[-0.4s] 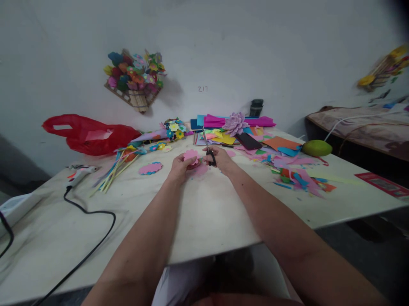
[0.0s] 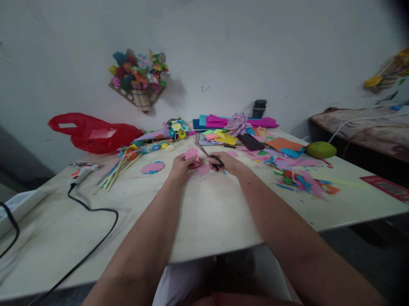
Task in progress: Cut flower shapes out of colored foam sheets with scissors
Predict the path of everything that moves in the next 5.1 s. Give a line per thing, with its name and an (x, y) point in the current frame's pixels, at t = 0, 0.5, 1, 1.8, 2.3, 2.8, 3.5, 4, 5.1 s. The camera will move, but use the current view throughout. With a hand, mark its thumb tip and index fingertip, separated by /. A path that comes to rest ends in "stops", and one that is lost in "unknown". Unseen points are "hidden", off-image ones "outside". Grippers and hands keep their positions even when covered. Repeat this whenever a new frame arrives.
right hand: (204, 160)/(209, 163) (205, 165)/(211, 168) (207, 168)/(209, 169) (206, 169)/(209, 169) (205, 168)/(210, 170) (205, 167)/(211, 170) (204, 168)/(211, 171) (205, 160)/(208, 159) (206, 160)/(206, 154)

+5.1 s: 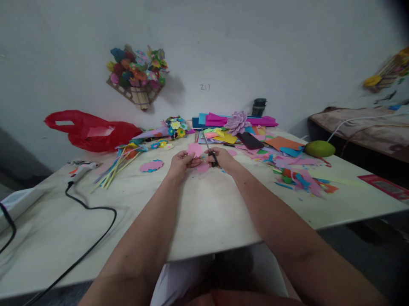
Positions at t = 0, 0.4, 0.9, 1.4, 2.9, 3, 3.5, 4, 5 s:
black-handled scissors: (209, 150) (206, 153) (205, 155) (204, 156) (203, 156) (203, 156) (202, 156) (202, 157) (207, 151)
right hand: (206, 159)/(205, 153) (203, 159)/(203, 159) (202, 157)/(205, 164) (201, 159)/(205, 165) (199, 159)/(202, 164) (199, 159)/(202, 165) (199, 159)/(202, 164) (199, 161)/(202, 165) (202, 156)/(204, 157)

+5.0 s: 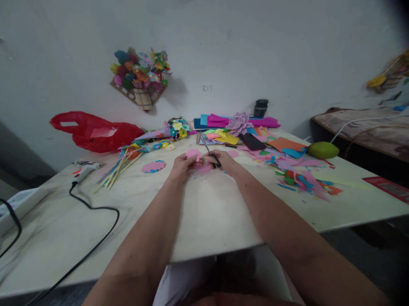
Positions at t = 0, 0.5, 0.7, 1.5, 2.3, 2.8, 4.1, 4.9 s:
black-handled scissors: (209, 152) (213, 149) (211, 149) (206, 157) stops
right hand: (204, 157)/(206, 158) (206, 157)/(208, 151) (205, 159)/(207, 152) (203, 165)/(203, 163) stops

